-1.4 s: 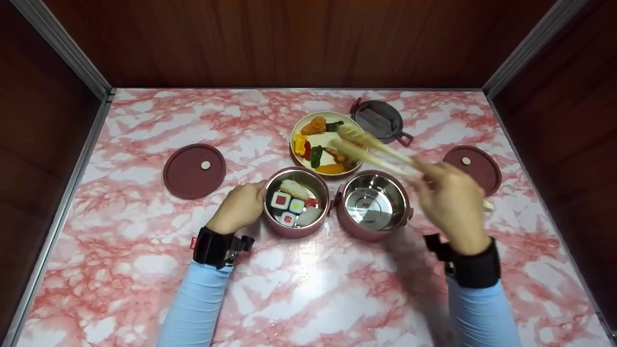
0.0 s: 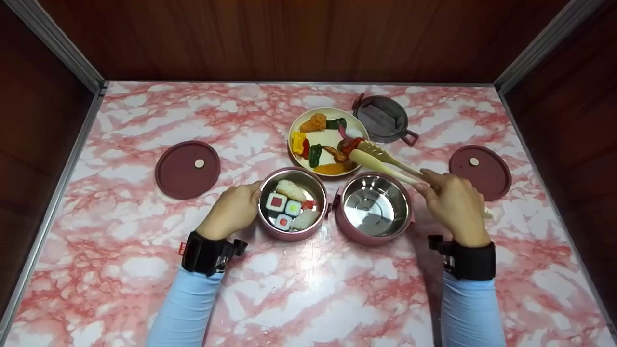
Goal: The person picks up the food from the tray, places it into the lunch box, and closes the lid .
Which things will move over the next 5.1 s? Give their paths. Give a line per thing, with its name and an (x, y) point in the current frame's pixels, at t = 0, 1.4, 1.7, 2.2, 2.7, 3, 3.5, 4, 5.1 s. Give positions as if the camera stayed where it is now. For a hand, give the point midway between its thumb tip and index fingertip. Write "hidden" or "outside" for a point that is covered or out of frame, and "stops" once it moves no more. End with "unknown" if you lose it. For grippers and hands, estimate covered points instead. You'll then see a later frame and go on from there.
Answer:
cream plastic tongs: (410, 174) (399, 156) (373, 163) (346, 173) (339, 176) (339, 176) (366, 144) (406, 115) (404, 125)
round brown mushroom: hidden (321, 166) (309, 183) (308, 186) (311, 191) stops
right hand: (422, 173) (405, 150) (373, 161) (354, 165) (352, 168) (354, 165) (369, 135) (414, 117) (413, 128)

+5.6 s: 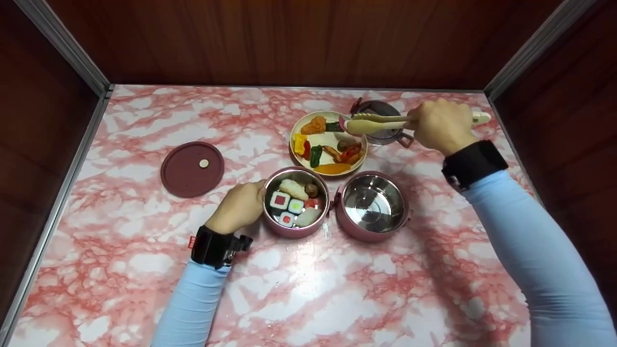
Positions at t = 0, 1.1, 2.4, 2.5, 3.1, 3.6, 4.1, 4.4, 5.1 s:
cream plastic tongs: (407, 121) (402, 172) (370, 175) (369, 176) (362, 177) (353, 184) (355, 165) (362, 152) (358, 167)
pink and white nigiri sushi: (347, 124) (318, 191) (302, 206) (301, 206) (302, 207) (305, 203) (302, 200) (310, 195) (312, 197)
right hand: (414, 124) (404, 168) (380, 177) (380, 178) (365, 175) (357, 174) (363, 160) (368, 150) (367, 163)

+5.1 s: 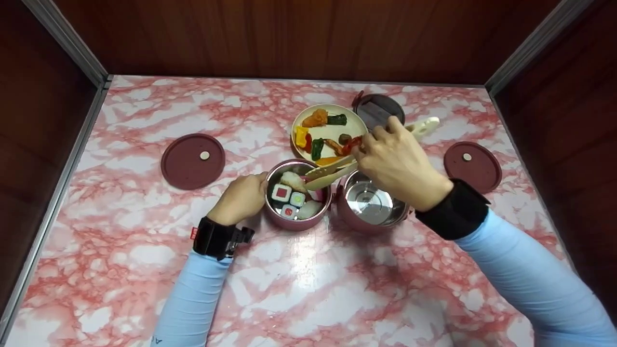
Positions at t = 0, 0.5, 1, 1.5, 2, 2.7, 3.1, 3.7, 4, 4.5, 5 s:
cream plastic tongs: (362, 159) (363, 157) (366, 155) (408, 121) (404, 127) (369, 121) (352, 119) (346, 108) (344, 106) (368, 110) (369, 169)
pink and white nigiri sushi: (313, 190) (308, 202) stops
yellow pepper piece: (301, 136) (301, 136) (301, 136) (301, 136) (301, 136) (301, 136) (301, 136) (298, 133) (297, 132) (300, 121) (289, 178)
right hand: (370, 155) (363, 159) (366, 157) (408, 118) (407, 122) (375, 113) (361, 108) (351, 101) (351, 104) (371, 111) (372, 166)

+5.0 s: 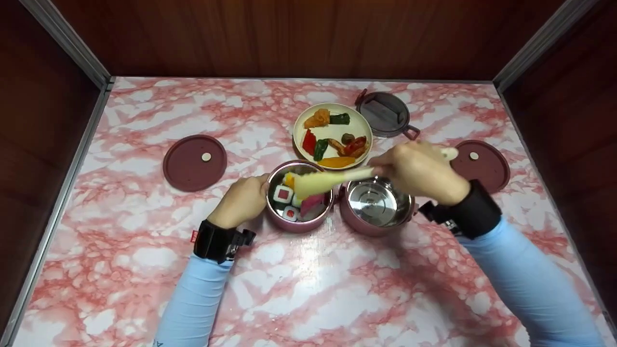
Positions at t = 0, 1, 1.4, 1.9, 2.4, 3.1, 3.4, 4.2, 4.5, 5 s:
cream plastic tongs: (372, 171) (348, 187) (373, 166) (427, 156) (433, 156) (417, 160) (416, 160) (426, 161) (445, 166) (450, 204)
yellow pepper piece: (290, 180) (279, 207) stops
red toy crayfish: (355, 146) (355, 146) (355, 146) (355, 146) (355, 146) (355, 146) (353, 146) (355, 138) (370, 146) (364, 198)
left hand: (277, 180) (277, 180) (277, 180) (277, 174) (277, 175) (278, 176) (274, 169) (364, 206) stops
right hand: (374, 167) (356, 188) (374, 166) (440, 156) (440, 153) (423, 157) (422, 157) (432, 157) (454, 164) (453, 199)

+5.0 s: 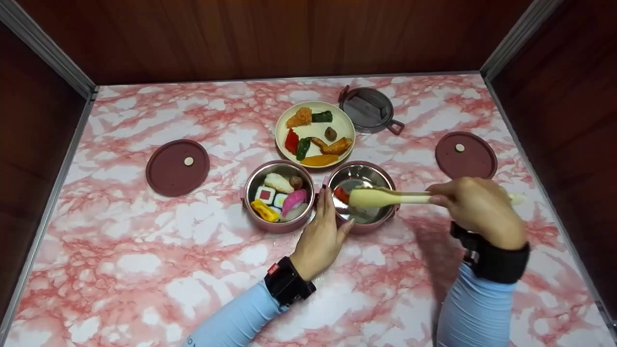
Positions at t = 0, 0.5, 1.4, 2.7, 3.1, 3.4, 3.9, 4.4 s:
cream plastic tongs: (430, 198) (422, 201) (427, 158) (365, 107) (360, 102) (363, 98) (364, 109) (366, 104)
right hand: (432, 193) (422, 197) (433, 155) (379, 108) (371, 102) (377, 97) (374, 109) (379, 106)

